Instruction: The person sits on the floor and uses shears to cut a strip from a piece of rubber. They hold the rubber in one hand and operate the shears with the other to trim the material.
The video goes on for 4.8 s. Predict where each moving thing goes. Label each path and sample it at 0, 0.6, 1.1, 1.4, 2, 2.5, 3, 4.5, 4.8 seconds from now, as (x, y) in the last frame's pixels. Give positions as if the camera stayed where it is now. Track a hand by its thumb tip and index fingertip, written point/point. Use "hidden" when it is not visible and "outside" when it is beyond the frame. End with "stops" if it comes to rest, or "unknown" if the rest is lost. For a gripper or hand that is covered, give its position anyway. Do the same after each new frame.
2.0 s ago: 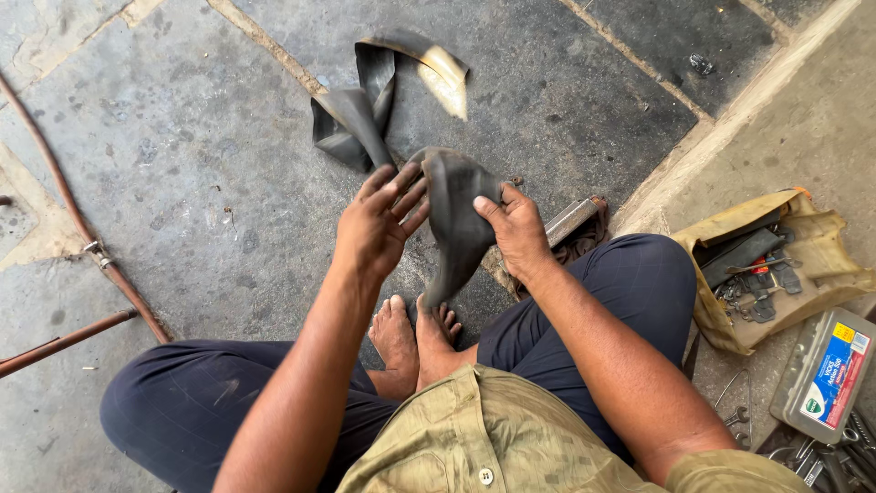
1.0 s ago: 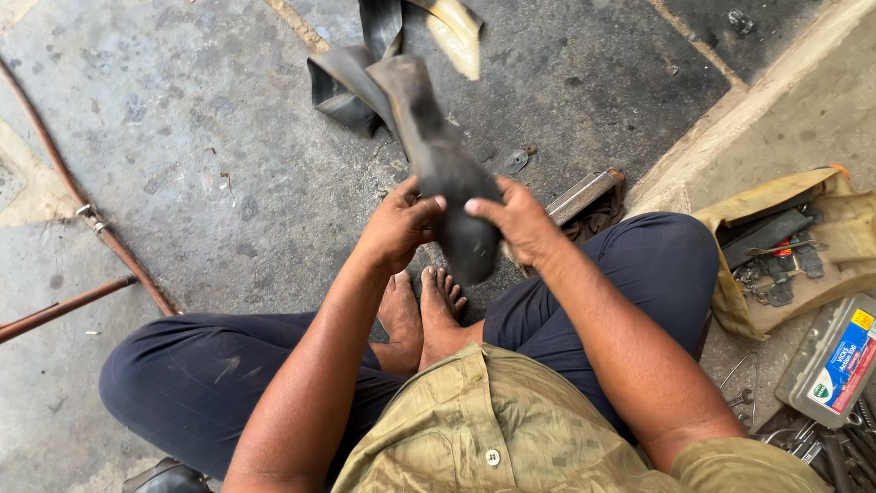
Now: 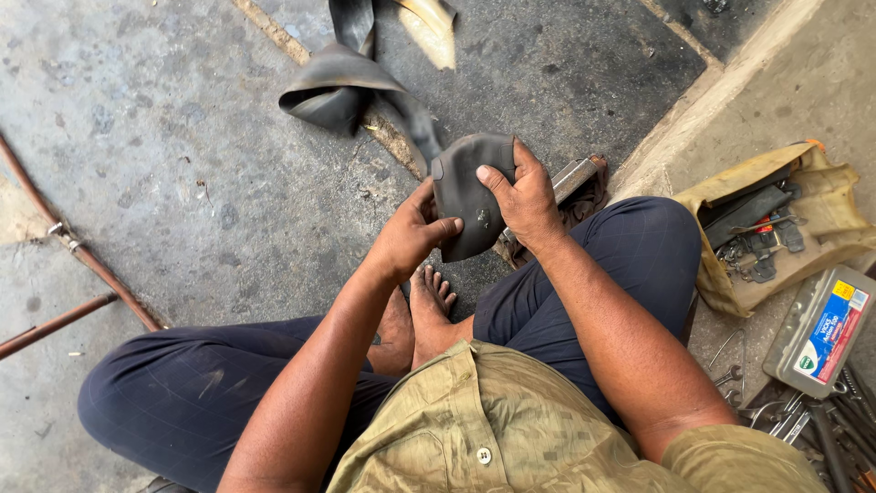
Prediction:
long black rubber inner tube: (465, 178) (555, 147) (604, 142) (601, 140) (588, 156) (581, 158) (582, 149) (485, 158) (478, 207)
left hand: (459, 225)/(451, 176) (435, 217)/(429, 216) (406, 281)/(404, 277) (427, 240)/(417, 234) (437, 262)/(436, 256) outside (468, 224)/(464, 205) outside (477, 163)/(507, 138)
right hand: (479, 170)/(482, 150) (569, 160)/(581, 122) (610, 152)/(625, 126) (604, 154)/(617, 127) (596, 161)/(606, 137) (596, 156)/(600, 140) (593, 152)/(597, 136) (508, 274)/(493, 259) (500, 269)/(488, 253)

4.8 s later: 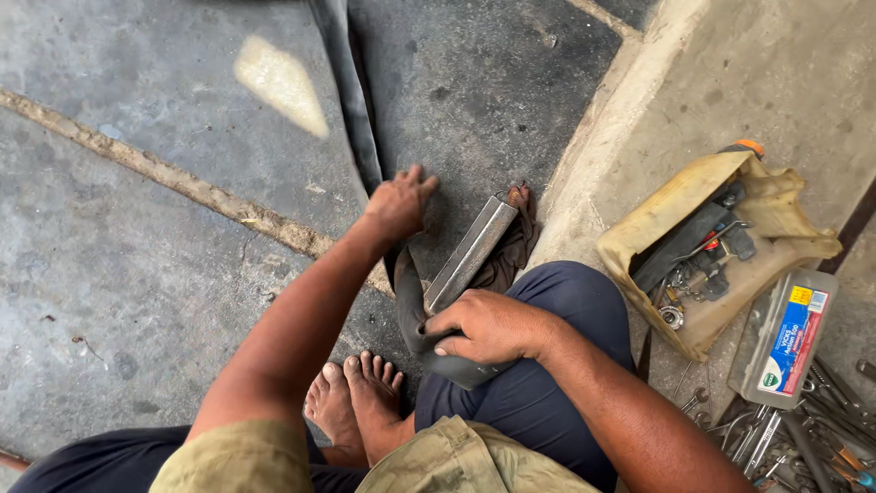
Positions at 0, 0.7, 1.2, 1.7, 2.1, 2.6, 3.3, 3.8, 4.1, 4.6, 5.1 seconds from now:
long black rubber inner tube: (408, 294) (406, 307) (409, 301) (412, 286) (418, 284) (441, 273) (516, 261) (579, 274) (571, 251) (520, 168) (534, 198)
brass-handled metal shears: hidden hidden hidden hidden hidden hidden (666, 386) (666, 386) (666, 386) (666, 386) (679, 414)
small round grey rubber scrap: hidden (419, 192) (407, 203) (393, 216) hidden hidden hidden hidden hidden hidden hidden
left hand: (412, 211)/(434, 178) (414, 198)/(406, 185) (415, 192)/(418, 183) (376, 166)/(370, 145) outside (413, 309)/(437, 290) (498, 318)/(500, 283) (551, 312)/(574, 264) (537, 257)/(539, 236) (489, 219)/(484, 158) (516, 229)/(517, 207)
right hand: (442, 355)/(430, 336) (439, 341)/(435, 321) (436, 331)/(429, 305) (441, 308)/(439, 283) (440, 297)/(433, 274) (451, 295)/(444, 246) (524, 289)/(551, 233) (583, 303)/(624, 242) (691, 311)/(715, 282) (643, 412)/(665, 384) (656, 420)/(680, 406)

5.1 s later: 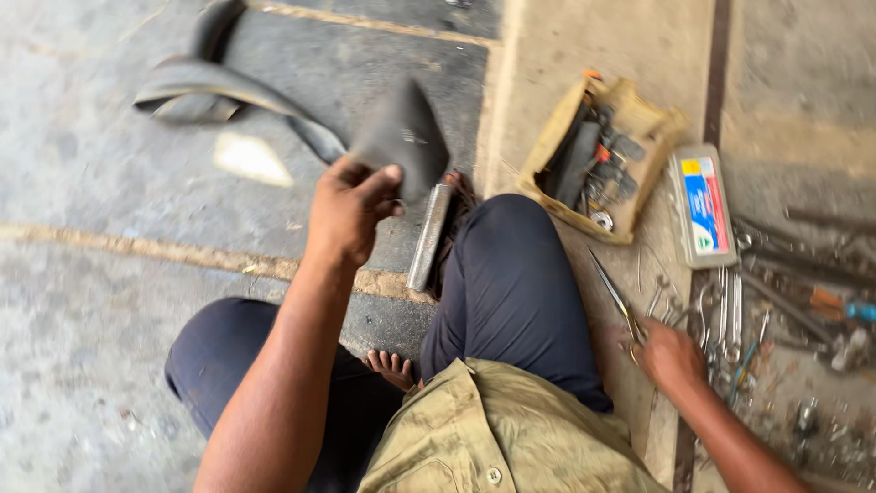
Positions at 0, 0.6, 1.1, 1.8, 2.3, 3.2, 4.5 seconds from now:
long black rubber inner tube: (400, 141) (413, 146) (456, 271) (385, 280) (454, 202) (317, 172) (238, 163)
brass-handled metal shears: (626, 312) (492, 308) (400, 243) (341, 241) outside (345, 151) (349, 285)
left hand: (394, 168)/(393, 155) (417, 210)/(392, 140) (464, 397)/(484, 364) (467, 396)/(443, 390) (429, 332)/(457, 299) (343, 224)/(320, 183) (270, 201)/(243, 166)
right hand: (628, 343)/(643, 323) (507, 358)/(502, 326) (425, 220)/(412, 223) (345, 253)/(351, 261) outside (363, 204)/(358, 181) (388, 316)/(381, 292)

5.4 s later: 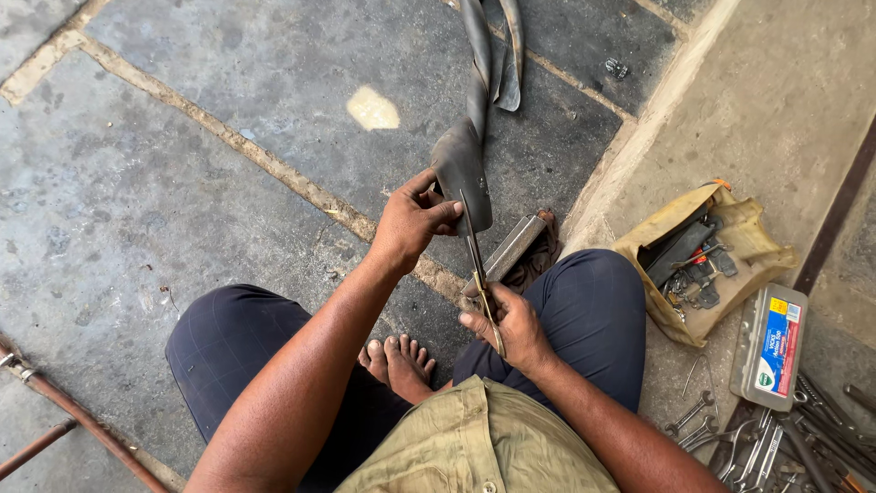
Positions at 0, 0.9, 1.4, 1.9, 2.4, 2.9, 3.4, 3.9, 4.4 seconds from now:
long black rubber inner tube: (461, 157) (464, 160) (462, 160) (462, 158) (474, 170) (482, 178) (478, 174) (480, 176) (490, 187)
left hand: (460, 205)/(451, 169) (455, 207)/(446, 161) (454, 208)/(446, 162) (453, 205)/(443, 159) (464, 220)/(456, 173) (469, 225)/(469, 184) (463, 221)/(466, 181) (462, 213)/(465, 186) (467, 228)/(470, 190)

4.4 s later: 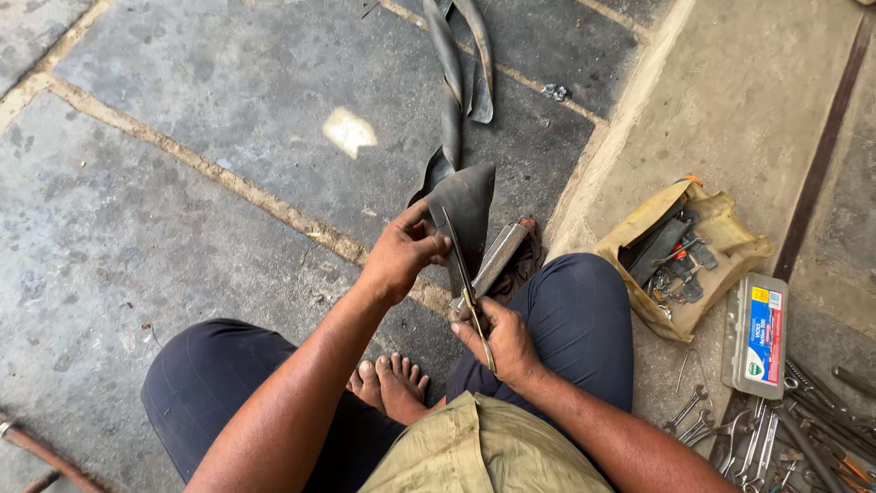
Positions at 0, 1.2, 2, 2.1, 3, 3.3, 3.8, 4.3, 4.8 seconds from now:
left hand: (446, 241)/(446, 204) (449, 241)/(446, 200) (451, 242)/(447, 197) (447, 231)/(447, 196) (444, 216)/(445, 178) (452, 225)/(445, 180) (449, 226)/(440, 175) (455, 234)/(451, 186) (446, 218)/(449, 186)

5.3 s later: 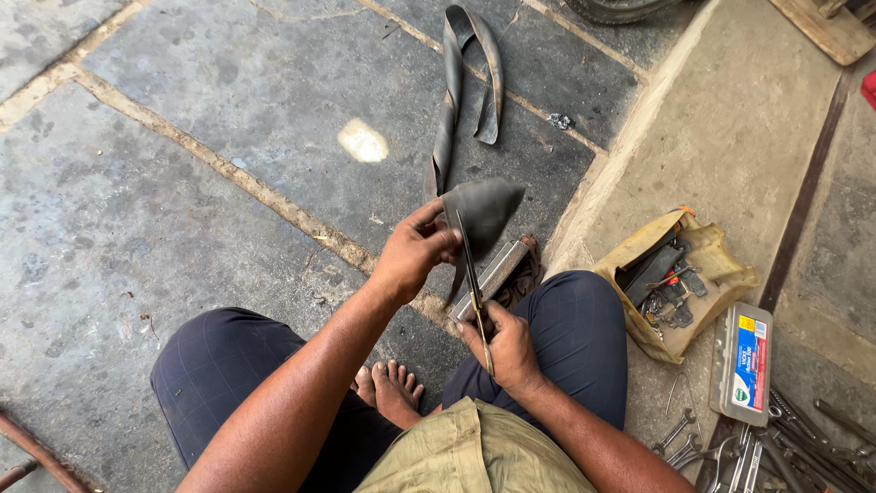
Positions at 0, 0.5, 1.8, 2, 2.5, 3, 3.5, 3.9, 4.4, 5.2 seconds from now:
long black rubber inner tube: (482, 208) (487, 190) (483, 207) (484, 209) (485, 220) (488, 214) (489, 222) (475, 212) (493, 216) (483, 199)
brass-handled metal shears: (475, 294) (479, 296) (475, 299) (476, 301) (474, 301) (476, 299) (479, 299) (476, 297) (491, 313) (483, 305)
left hand: (461, 231)/(462, 196) (462, 242)/(454, 175) (458, 237)/(459, 197) (460, 240)/(462, 200) (457, 233)/(464, 206) (464, 243)/(466, 201) (468, 250)/(469, 203) (456, 233)/(463, 200) (465, 260)/(469, 198) (464, 237)/(460, 194)

